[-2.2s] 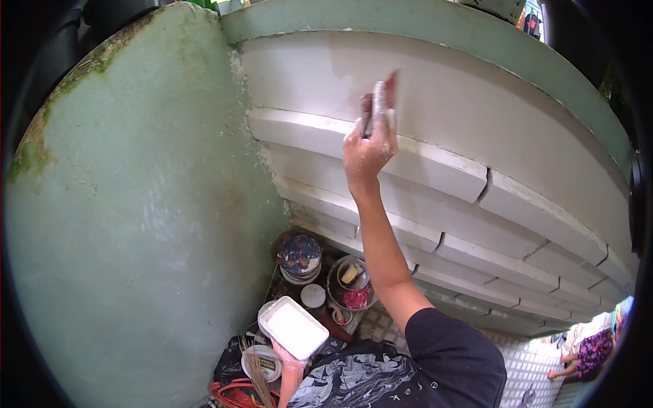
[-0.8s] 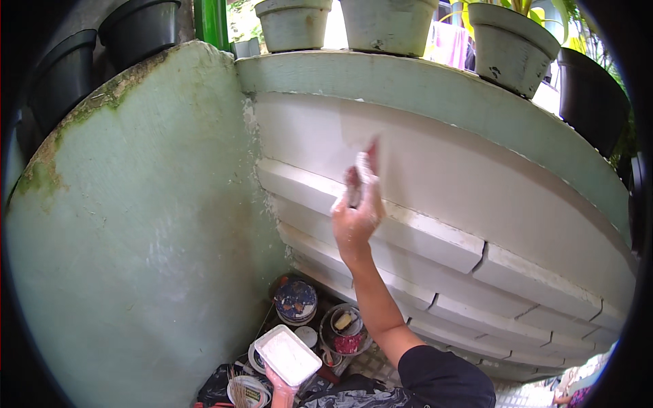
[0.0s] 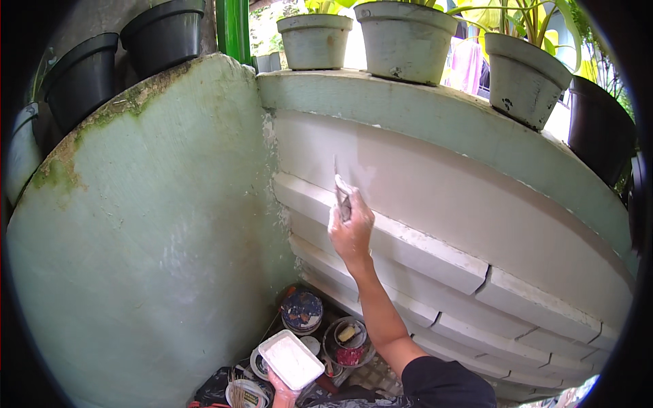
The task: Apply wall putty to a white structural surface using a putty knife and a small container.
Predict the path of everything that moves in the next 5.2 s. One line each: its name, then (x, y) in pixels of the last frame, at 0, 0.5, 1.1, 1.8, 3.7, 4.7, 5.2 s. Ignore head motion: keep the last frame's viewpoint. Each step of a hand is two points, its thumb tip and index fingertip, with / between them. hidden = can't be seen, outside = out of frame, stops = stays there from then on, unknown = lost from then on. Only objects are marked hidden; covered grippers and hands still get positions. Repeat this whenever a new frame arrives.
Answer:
red putty knife: (341, 186) (375, 201) (389, 194) (379, 204) (379, 268) (323, 163) (354, 173)
right hand: (340, 209)/(344, 184) (359, 218)/(371, 198) (367, 210)/(380, 190) (367, 212)/(376, 196) (385, 278)/(393, 262) (312, 178)/(307, 161) (335, 194)/(339, 168)

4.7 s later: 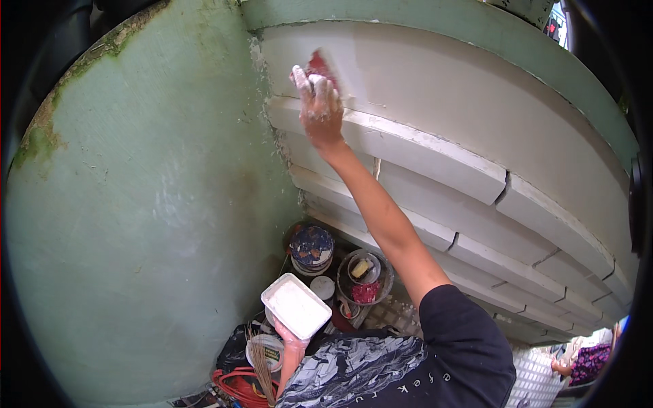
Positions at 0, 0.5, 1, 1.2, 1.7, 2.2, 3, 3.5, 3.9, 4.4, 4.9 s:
red putty knife: (317, 73) (351, 82) (348, 77) (335, 77) (320, 75) (368, 85) (394, 62) (426, 105) (321, 111) (326, 315) (352, 335)
white rectangular putty container: (296, 306) (295, 304) (293, 303) (295, 306) (300, 313) hidden hidden hidden (306, 327) (314, 323) (356, 323)
right hand: (307, 91)/(299, 72) (332, 107)/(334, 76) (333, 100)/(327, 66) (333, 113)/(325, 74) (324, 111)/(323, 77) (354, 112)/(358, 78) (375, 98)/(377, 59) (394, 122)/(407, 90) (318, 135)/(310, 105) (332, 317)/(331, 290) (356, 347)/(356, 324)

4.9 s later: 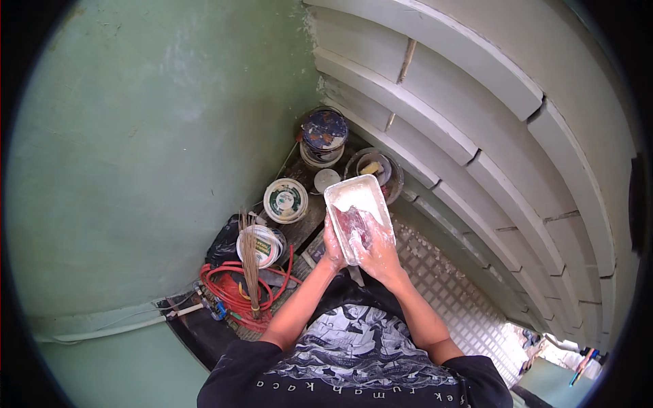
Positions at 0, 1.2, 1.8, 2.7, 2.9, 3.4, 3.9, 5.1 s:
red putty knife: (354, 224) (506, 168) (532, 81) outside outside outside outside outside
white rectangular putty container: (359, 216) (371, 240) (316, 242) hidden hidden hidden hidden hidden
left hand: (324, 212)/(349, 201) (345, 240)/(363, 221) (287, 243)/(306, 225) unknown
right hand: (356, 239)/(361, 212) (504, 186)/(529, 155) (530, 100)/(544, 91) outside outside outside outside outside

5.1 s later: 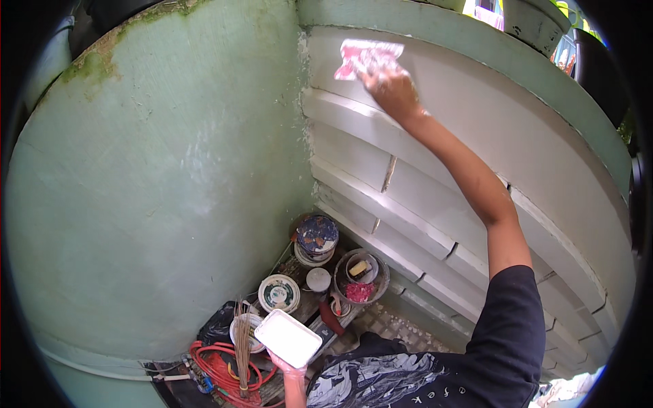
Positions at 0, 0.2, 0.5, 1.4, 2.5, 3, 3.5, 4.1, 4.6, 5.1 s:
red putty knife: (367, 58) (383, 71) (369, 58) (373, 49) (383, 81) (395, 88) (393, 113) (362, 95) (350, 102) (322, 281)
white rectangular putty container: hidden hidden (289, 336) (293, 334) (292, 331) (291, 331) (293, 331) (293, 329) (295, 332) (309, 291)
right hand: (369, 77)/(365, 76) (379, 94)/(372, 87) (372, 77)/(366, 71) (374, 63)/(365, 53) (375, 97)/(373, 91) (386, 102)/(385, 94) (393, 115)/(390, 110) (361, 102)/(356, 95) (362, 125)/(363, 113) (327, 290)/(327, 267)

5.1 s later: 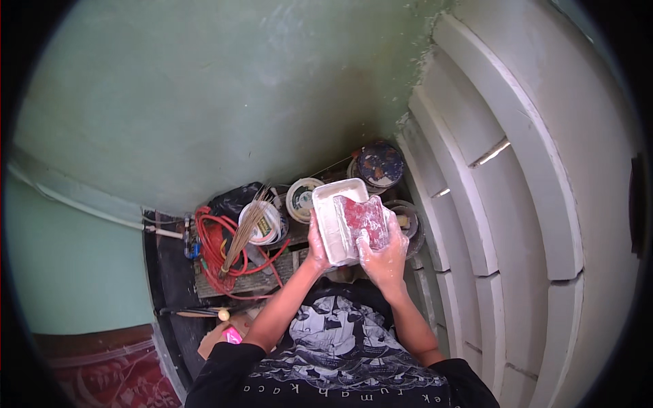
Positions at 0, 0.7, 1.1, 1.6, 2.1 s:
red putty knife: (362, 221) (330, 223) (325, 222) (377, 174) (530, 164)
white rectangular putty container: (342, 220) (335, 223) (325, 239) (290, 260) (282, 253)
left hand: (313, 211)/(341, 200) (305, 225)/(323, 210) (296, 240)/(314, 224) (266, 261)/(281, 245) (257, 247)/(277, 236)
right hand: (361, 234)/(376, 210) (330, 239)/(334, 217) (330, 223)/(328, 206) (388, 190)/(388, 174) (528, 191)/(547, 182)

